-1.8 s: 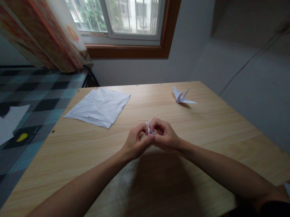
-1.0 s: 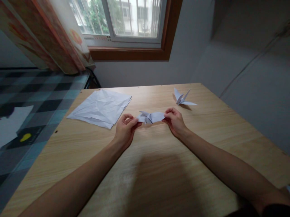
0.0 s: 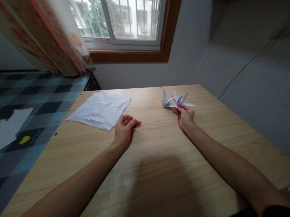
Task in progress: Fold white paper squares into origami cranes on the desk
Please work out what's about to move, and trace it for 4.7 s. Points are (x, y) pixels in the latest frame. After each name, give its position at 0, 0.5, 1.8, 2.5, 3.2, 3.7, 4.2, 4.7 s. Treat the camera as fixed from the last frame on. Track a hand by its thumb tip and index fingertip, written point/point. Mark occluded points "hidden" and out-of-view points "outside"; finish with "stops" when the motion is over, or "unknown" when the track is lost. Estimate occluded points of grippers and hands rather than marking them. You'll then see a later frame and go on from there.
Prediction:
white paper square: (102, 109) (102, 108) (151, 133) (156, 143) (154, 128) (146, 128) (149, 129) (143, 128)
left hand: (138, 120)/(131, 119) (128, 119)/(120, 113) (156, 155)/(156, 156) (138, 175)/(147, 142) (131, 134)/(129, 119) (153, 138)/(152, 124) (145, 135)/(144, 121) (148, 140)/(147, 139)
right hand: (176, 108)/(178, 105) (175, 107)/(180, 103) (177, 130)/(188, 113) (172, 145)/(166, 143) (172, 129)/(175, 130) (158, 142)/(152, 126) (163, 144)/(159, 138) (157, 146)/(153, 135)

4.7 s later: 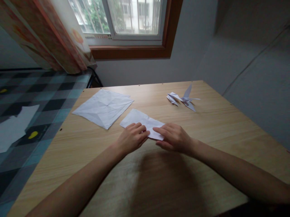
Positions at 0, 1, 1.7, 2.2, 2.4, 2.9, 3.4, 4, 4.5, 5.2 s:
white paper square: (144, 124) (141, 120) (152, 123) (151, 127) (152, 128) (152, 129) (149, 125) (150, 125) (147, 125) (148, 123)
left hand: (149, 136)/(148, 135) (148, 136)/(151, 127) (149, 121)/(142, 112) (145, 128)/(149, 120) (147, 131)/(149, 120) (147, 135)/(150, 121) (147, 134)/(148, 118) (149, 142)/(151, 122) (149, 137)/(153, 125) (142, 113)/(142, 118)
right hand: (158, 142)/(153, 131) (164, 132)/(163, 134) (166, 135)/(158, 133) (163, 132)/(160, 132) (165, 127)/(162, 129) (166, 134)/(162, 133) (159, 123)/(157, 119) (174, 131)/(166, 127) (159, 125)/(156, 125) (149, 124)/(150, 125)

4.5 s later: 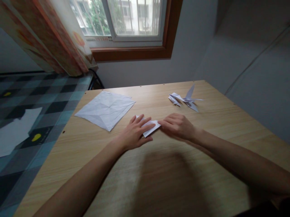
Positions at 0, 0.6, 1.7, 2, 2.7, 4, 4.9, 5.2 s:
white paper square: (149, 127) (150, 124) (153, 123) (153, 124) (156, 125) (155, 124) (155, 128) (155, 130)
left hand: (152, 139)/(155, 126) (145, 115)/(144, 120) (160, 138)/(150, 110) (159, 136)/(150, 110) (147, 127)/(150, 111) (149, 136)/(149, 133) (149, 134)/(151, 133) (152, 136)/(152, 128)
right hand: (162, 127)/(159, 126) (151, 125)/(153, 126) (154, 132)/(152, 120) (154, 130)/(154, 120) (162, 119)/(157, 118) (160, 136)/(158, 129) (160, 139)/(156, 138) (168, 132)/(158, 130)

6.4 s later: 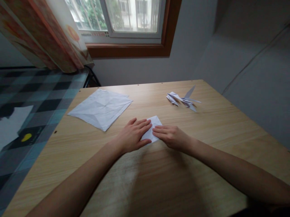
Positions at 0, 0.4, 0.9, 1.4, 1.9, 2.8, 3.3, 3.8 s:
left hand: (151, 141)/(153, 127) (151, 142)/(152, 124) (149, 142)/(145, 132) (147, 139)/(144, 134) (145, 134)/(144, 135) (149, 133)/(144, 135) (145, 131)/(145, 134) (153, 137)/(159, 132)
right hand: (161, 135)/(152, 135) (163, 130)/(154, 121) (161, 144)/(161, 135) (163, 139)/(164, 133) (164, 134)/(166, 132) (163, 126)/(162, 128) (161, 132)/(162, 135) (152, 138)/(148, 133)

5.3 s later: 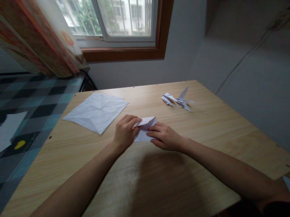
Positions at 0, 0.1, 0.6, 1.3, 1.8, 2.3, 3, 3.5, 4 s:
white paper square: (145, 128) (145, 129) (146, 127) (147, 125) (147, 121) (147, 123) (149, 125) stops
left hand: (139, 124)/(142, 118) (139, 124)/(143, 123) (140, 119)/(139, 125) (147, 134)/(146, 133) (150, 136)/(149, 134) (147, 135)/(148, 135) (147, 137)/(149, 134) (140, 132)/(147, 127) (144, 134)/(147, 130)
right hand: (151, 141)/(147, 137) (149, 144)/(146, 137) (148, 148)/(143, 138) (151, 136)/(146, 127) (150, 136)/(142, 125) (156, 126)/(158, 127) (153, 120)/(152, 113) (155, 126)/(148, 125) (151, 145)/(148, 129)

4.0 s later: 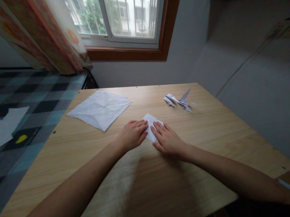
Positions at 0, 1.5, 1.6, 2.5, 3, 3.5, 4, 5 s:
white paper square: (151, 126) (152, 125) (152, 127) (151, 126) (152, 129) (151, 127) (149, 127) (155, 132)
left hand: (146, 132)/(149, 129) (144, 123)/(143, 116) (144, 126)/(144, 116) (146, 129)/(145, 128) (151, 137)/(148, 133) (146, 138)/(150, 129) (149, 138)/(148, 126) (154, 145)/(145, 138)
right hand: (153, 143)/(150, 128) (163, 122)/(162, 115) (161, 123)/(160, 117) (157, 130)/(156, 129) (164, 125)/(158, 119) (159, 127)/(156, 127) (154, 124)/(149, 119) (164, 149)/(158, 130)

